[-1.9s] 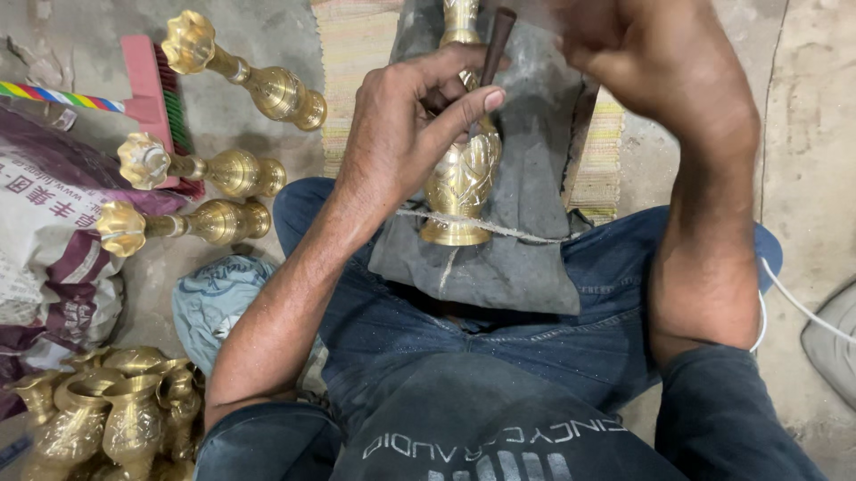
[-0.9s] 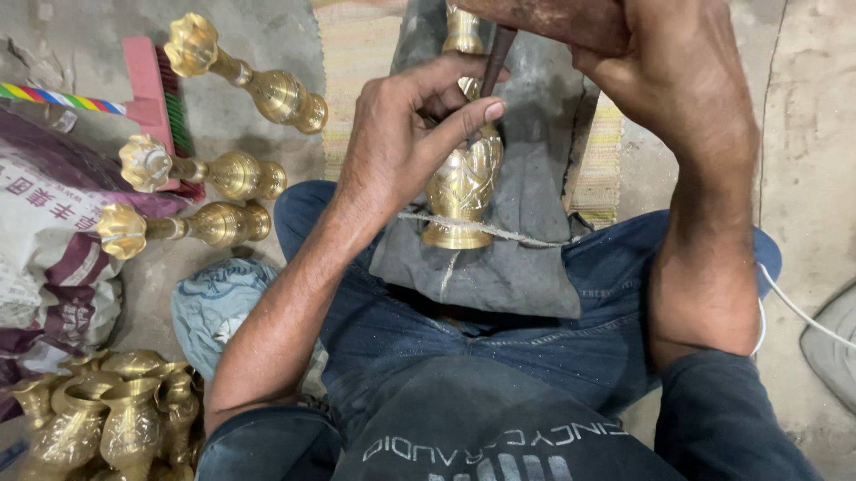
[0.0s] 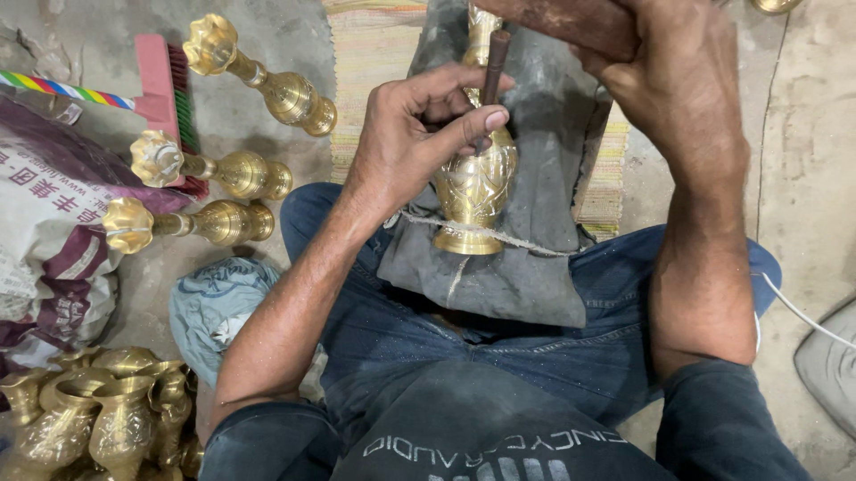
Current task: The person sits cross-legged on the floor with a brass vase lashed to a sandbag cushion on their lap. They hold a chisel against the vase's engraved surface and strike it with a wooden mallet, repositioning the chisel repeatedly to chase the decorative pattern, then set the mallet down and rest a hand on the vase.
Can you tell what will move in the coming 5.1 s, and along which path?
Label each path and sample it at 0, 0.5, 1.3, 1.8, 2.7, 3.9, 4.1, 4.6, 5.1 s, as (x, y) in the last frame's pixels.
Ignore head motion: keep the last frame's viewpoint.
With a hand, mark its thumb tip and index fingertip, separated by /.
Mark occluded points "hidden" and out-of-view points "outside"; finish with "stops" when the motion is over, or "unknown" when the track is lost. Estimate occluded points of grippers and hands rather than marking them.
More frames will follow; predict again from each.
dark metal chisel: (490, 91) (478, 109) (464, 128) (452, 142) (435, 159) (432, 176) stops
wooden block mallet: (575, 19) (607, 36) (552, 62) (574, 84) (566, 101) (513, 116) (512, 118) (554, 122) (549, 123)
left hand: (497, 122)/(501, 82) (485, 138)/(489, 98) (469, 160)/(472, 126) (457, 169)/(465, 133) (441, 186)/(450, 150) (438, 204)/(446, 175) stops
right hand: (598, 57)/(610, 3) (592, 62)/(613, 41) (567, 81)/(610, 84) (576, 103)/(591, 82) (541, 124)/(561, 119) (536, 142)/(550, 127) (536, 138)/(554, 129) (542, 144)/(550, 136) (539, 141)/(559, 129)

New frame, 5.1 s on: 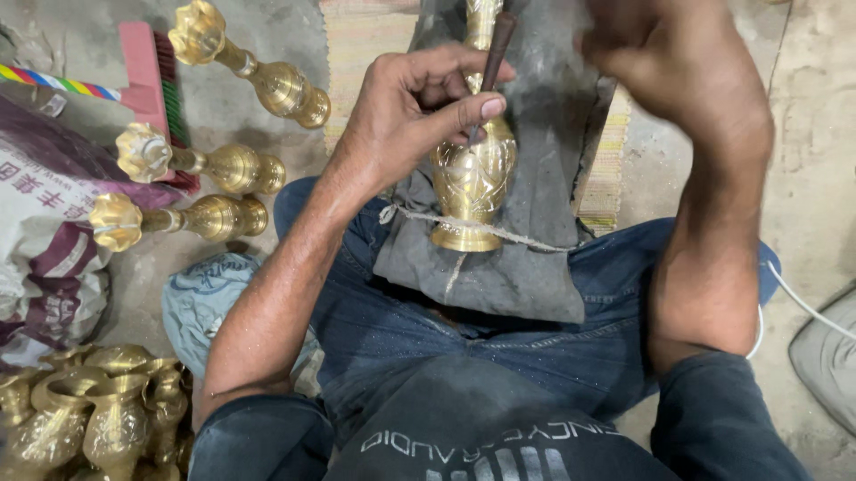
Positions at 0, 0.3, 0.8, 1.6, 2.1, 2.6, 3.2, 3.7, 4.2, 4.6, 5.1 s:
dark metal chisel: (490, 76) (489, 72) (495, 80) (498, 81) (500, 76) (498, 73) (501, 75) (503, 74) (500, 73) (509, 52) (505, 61)
wooden block mallet: (615, 19) (606, 14) (581, 20) (588, 22) (591, 17) (661, 11) (647, 15) (595, 10) (643, 9) outside outside
left hand: (496, 109)/(504, 73) (493, 105)/(503, 68) (501, 113)/(509, 76) (504, 111)/(516, 73) (509, 110)/(517, 74) (504, 102)/(517, 63) (505, 107)/(521, 64) (504, 105)/(523, 64) (502, 105)/(522, 60) (521, 84)/(524, 48) (516, 82)/(521, 45)
right hand: (602, 43)/(627, 25) (595, 41)/(650, 51) (603, 51)/(621, 23) (602, 37)/(647, 37) (635, 35)/(653, 39) (617, 29)/(647, 14) (615, 39)/(664, 47) (609, 36)/(667, 50) (611, 38)/(648, 7) (606, 25)/outside (614, 4)/outside

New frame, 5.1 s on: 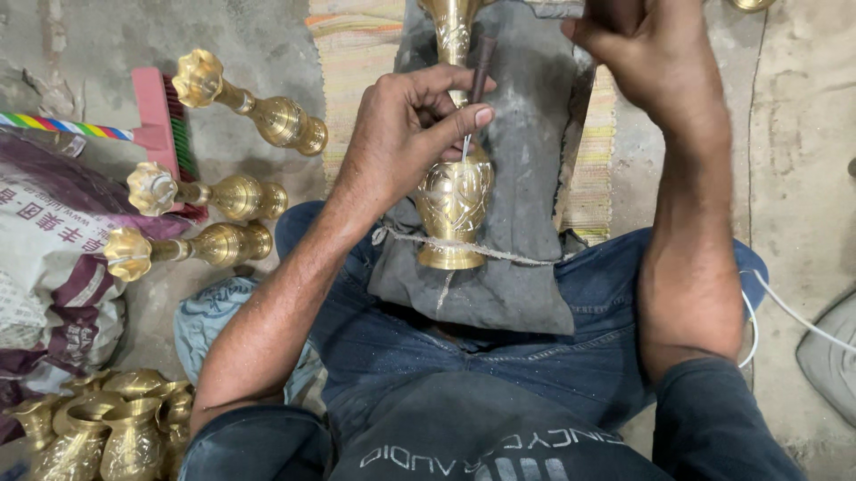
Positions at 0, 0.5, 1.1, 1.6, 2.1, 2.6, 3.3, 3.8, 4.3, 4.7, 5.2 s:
wooden block mallet: (615, 13) (594, 28) (556, 30) (593, 38) (548, 27) (590, 22) (562, 30) (593, 19) (616, 59) (552, 34) (589, 31)
right hand: (575, 37)/(603, 8) (555, 69)/(584, 59) (557, 73)/(578, 43) (554, 64)/(591, 45) (556, 57)/(600, 55) (575, 49)/(597, 1) (590, 64)/(607, 41) (579, 48)/(592, 16) (596, 22)/(602, 26) (576, 65)/(574, 33) (581, 64)/(589, 31)

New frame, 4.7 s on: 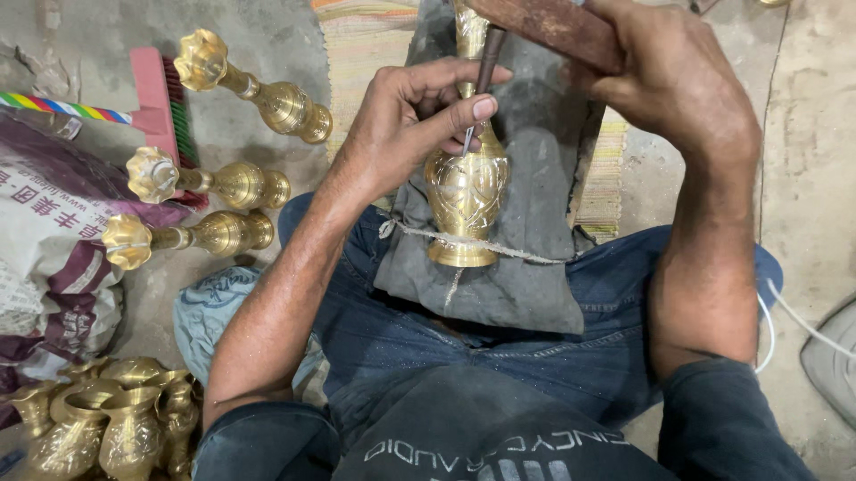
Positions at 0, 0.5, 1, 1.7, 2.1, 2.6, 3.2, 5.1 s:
dark metal chisel: (481, 87) (482, 87) (483, 88) (407, 243) (566, 294) (413, 139) (547, 277) (473, 95)
wooden block mallet: (562, 28) (600, 25) (570, 31) (479, 89) (469, 109) (497, 38) (463, 99) (539, 13)
left hand: (490, 112)/(501, 76) (489, 109)/(505, 75) (489, 110)/(506, 76) (438, 201)/(437, 184) (545, 287)/(583, 278) (432, 149)/(420, 130) (537, 269)/(560, 259) (488, 114)/(470, 82)
right hand: (585, 60)/(584, 28) (590, 60)/(600, 25) (572, 54)/(597, 35) (476, 162)/(504, 97) (480, 179)/(493, 121) (491, 106)/(534, 73) (479, 171)/(492, 111) (605, 19)/outside

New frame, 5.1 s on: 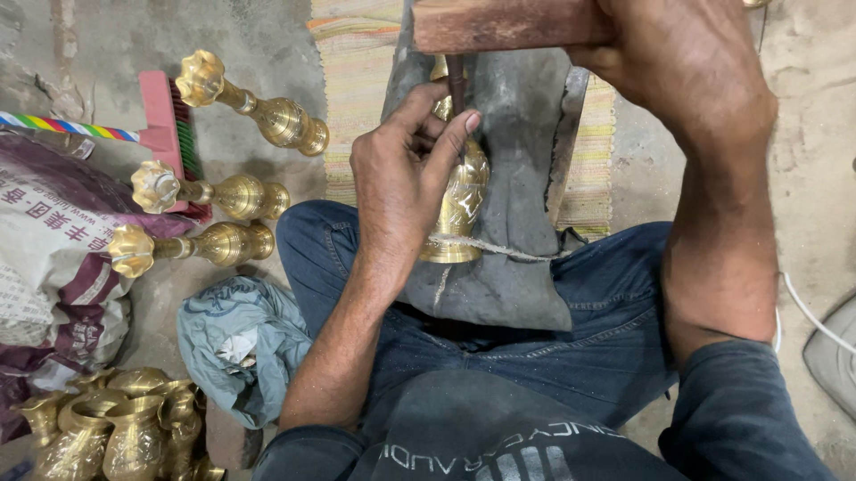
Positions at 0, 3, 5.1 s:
wooden block mallet: (522, 21) (522, 27) (575, 30)
right hand: (586, 24)/outside (562, 43)/(590, 22) (564, 51)/(599, 36)

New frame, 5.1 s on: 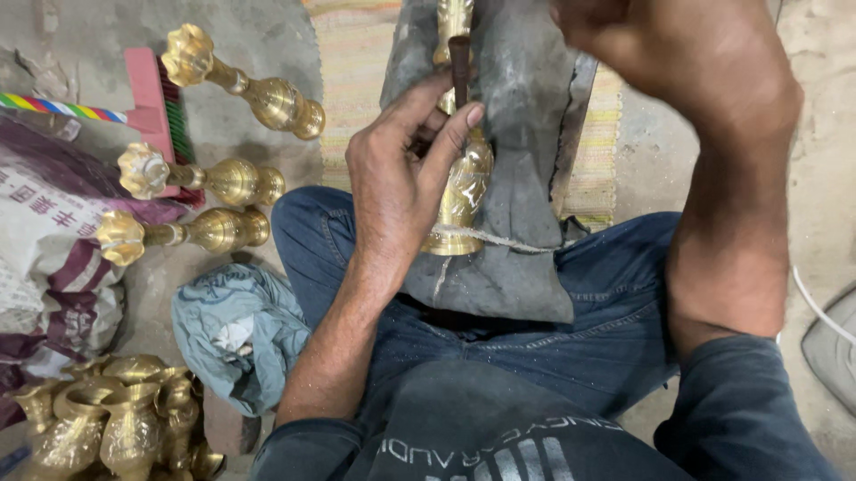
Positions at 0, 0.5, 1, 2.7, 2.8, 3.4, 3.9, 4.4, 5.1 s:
dark metal chisel: (461, 91) (462, 95) (460, 100) (456, 124) (455, 125) (455, 133) (453, 138) (452, 146) (446, 149)
wooden block mallet: (588, 11) hidden hidden hidden (491, 49) (481, 61) (497, 41) (463, 86) (455, 84)
left hand: (475, 115)/(455, 72) (476, 116)/(458, 77) (475, 122)/(452, 81) (471, 147)/(448, 106) (469, 148)/(449, 104) (468, 155)/(451, 122) (466, 157)/(443, 123) (461, 164)/(439, 130) (459, 169)/(438, 132)

